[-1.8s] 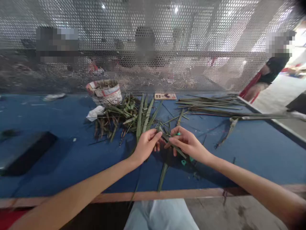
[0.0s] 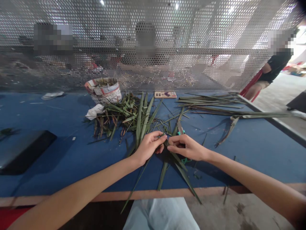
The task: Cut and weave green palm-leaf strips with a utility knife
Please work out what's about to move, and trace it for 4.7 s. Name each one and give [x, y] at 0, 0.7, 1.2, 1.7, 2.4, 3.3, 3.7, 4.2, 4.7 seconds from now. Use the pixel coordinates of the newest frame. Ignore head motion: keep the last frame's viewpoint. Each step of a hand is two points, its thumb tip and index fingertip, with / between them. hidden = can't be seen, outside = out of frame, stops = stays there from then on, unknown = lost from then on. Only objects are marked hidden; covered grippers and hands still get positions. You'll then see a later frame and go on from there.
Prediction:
partly woven green palm leaf: [166, 141] [163, 135] [165, 136] [164, 135] [165, 141] [166, 138] [165, 138] [166, 139] [165, 137]
left hand: [169, 135]/[166, 139] [163, 129]/[164, 137] [165, 131]/[163, 139] [162, 136]/[165, 135] [168, 147]/[169, 143] [166, 135]/[168, 140] [165, 135]/[166, 139] [168, 137]/[170, 140] [168, 136]/[171, 139]
right hand: [167, 149]/[180, 149] [169, 138]/[171, 150] [170, 141]/[170, 138] [170, 139]/[168, 140] [168, 143]/[170, 146] [170, 138]/[175, 143] [172, 140]/[166, 136] [174, 143]/[168, 140] [168, 137]/[173, 142]

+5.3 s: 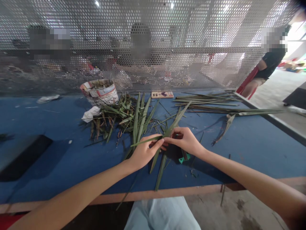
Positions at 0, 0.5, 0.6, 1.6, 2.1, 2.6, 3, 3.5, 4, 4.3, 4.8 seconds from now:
partly woven green palm leaf: [163, 138] [163, 137] [163, 137] [164, 145] [168, 141] [169, 142] [163, 136] [164, 136] [166, 138] [168, 140] [168, 142]
left hand: [166, 141]/[169, 140] [167, 139]/[169, 142] [167, 138]/[170, 141] [164, 142]/[165, 148] [168, 145]/[170, 146] [170, 145]/[168, 149] [162, 134]/[162, 139] [163, 135]/[162, 140] [166, 140]/[166, 142] [168, 142]/[169, 145] [172, 148]/[168, 153]
right hand: [164, 139]/[171, 142] [165, 140]/[167, 140] [165, 139]/[167, 139] [167, 144]/[163, 137] [170, 130]/[173, 145] [179, 118]/[169, 126] [172, 127]/[168, 131] [174, 129]/[176, 133] [172, 133]/[173, 138] [170, 132]/[173, 142] [166, 136]/[168, 142]

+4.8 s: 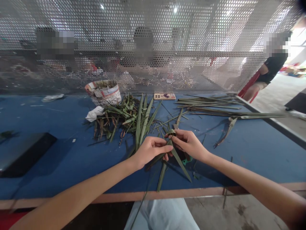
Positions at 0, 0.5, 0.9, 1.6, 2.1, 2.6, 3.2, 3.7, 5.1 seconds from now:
partly woven green palm leaf: [171, 142] [169, 142] [166, 139] [164, 136] [164, 135] [164, 138] [163, 136] [159, 133] [158, 134]
black and teal utility knife: [185, 153] [185, 153] [185, 153] [185, 153] [185, 153] [185, 153] [183, 146] [179, 148] [181, 152]
left hand: [175, 149]/[171, 153] [174, 148]/[169, 151] [167, 139]/[166, 141] [164, 134]/[164, 137] [164, 134]/[163, 137] [164, 134]/[164, 137] [163, 131]/[164, 134] [160, 129]/[162, 129] [158, 131]/[160, 130]
right hand: [169, 136]/[171, 142] [169, 137]/[166, 142] [171, 141]/[166, 140] [171, 141]/[163, 133] [171, 143]/[162, 133] [170, 144]/[163, 134] [175, 137]/[186, 140] [170, 134]/[168, 140] [170, 140]/[162, 136]

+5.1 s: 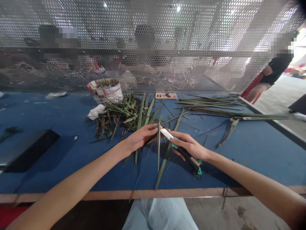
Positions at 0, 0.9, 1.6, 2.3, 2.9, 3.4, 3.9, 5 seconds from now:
black and teal utility knife: [182, 151] [184, 152] [185, 153] [184, 156] [183, 160] [183, 165] [183, 181] [187, 151]
left hand: [159, 130]/[161, 129] [159, 131]/[161, 130] [161, 131]/[162, 133] [161, 129]/[163, 133] [163, 130]/[164, 136] [164, 132]/[164, 137] [162, 128]/[161, 133] [160, 128]/[163, 132]
right hand: [171, 139]/[162, 135] [173, 140]/[162, 134] [172, 144]/[164, 143] [170, 144]/[162, 146] [168, 148]/[167, 155] [167, 154]/[170, 161] [167, 181]/[164, 187] [173, 137]/[166, 140]

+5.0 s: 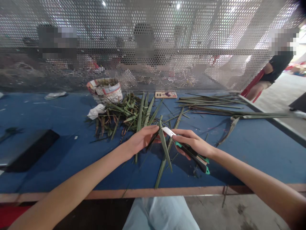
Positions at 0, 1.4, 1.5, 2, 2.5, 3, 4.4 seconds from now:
black and teal utility knife: [187, 149] [186, 151] [186, 151] [186, 152] [186, 153] [185, 155] [183, 163]
left hand: [160, 128]/[163, 131] [160, 132]/[162, 133] [161, 133]/[162, 133] [162, 133]/[163, 134] [163, 132]/[165, 134] [165, 133]/[169, 136] [165, 133]/[167, 136]
right hand: [172, 136]/[166, 139] [174, 139]/[164, 141] [174, 140]/[164, 141] [173, 141]/[163, 142] [174, 141]/[167, 144] [173, 145]/[168, 150] [170, 155]/[169, 162]

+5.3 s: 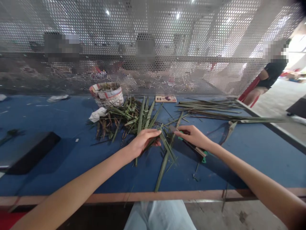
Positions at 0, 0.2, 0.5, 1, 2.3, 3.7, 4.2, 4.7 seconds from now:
partly woven green palm leaf: [162, 137] [163, 139] [163, 140] [164, 142] [167, 142] stops
left hand: [162, 132]/[161, 137] [164, 135]/[162, 139] [164, 135]/[163, 137] [167, 139]/[163, 141] [169, 143]/[166, 144] [169, 142]/[170, 139] [168, 141]/[170, 135] [166, 138]/[165, 133]
right hand: [175, 132]/[177, 136] [174, 135]/[173, 132] [168, 146]/[175, 151] [174, 133]/[169, 135] [173, 134]/[173, 142] [174, 131]/[174, 135] [170, 140]/[171, 145] [167, 146]/[172, 149]

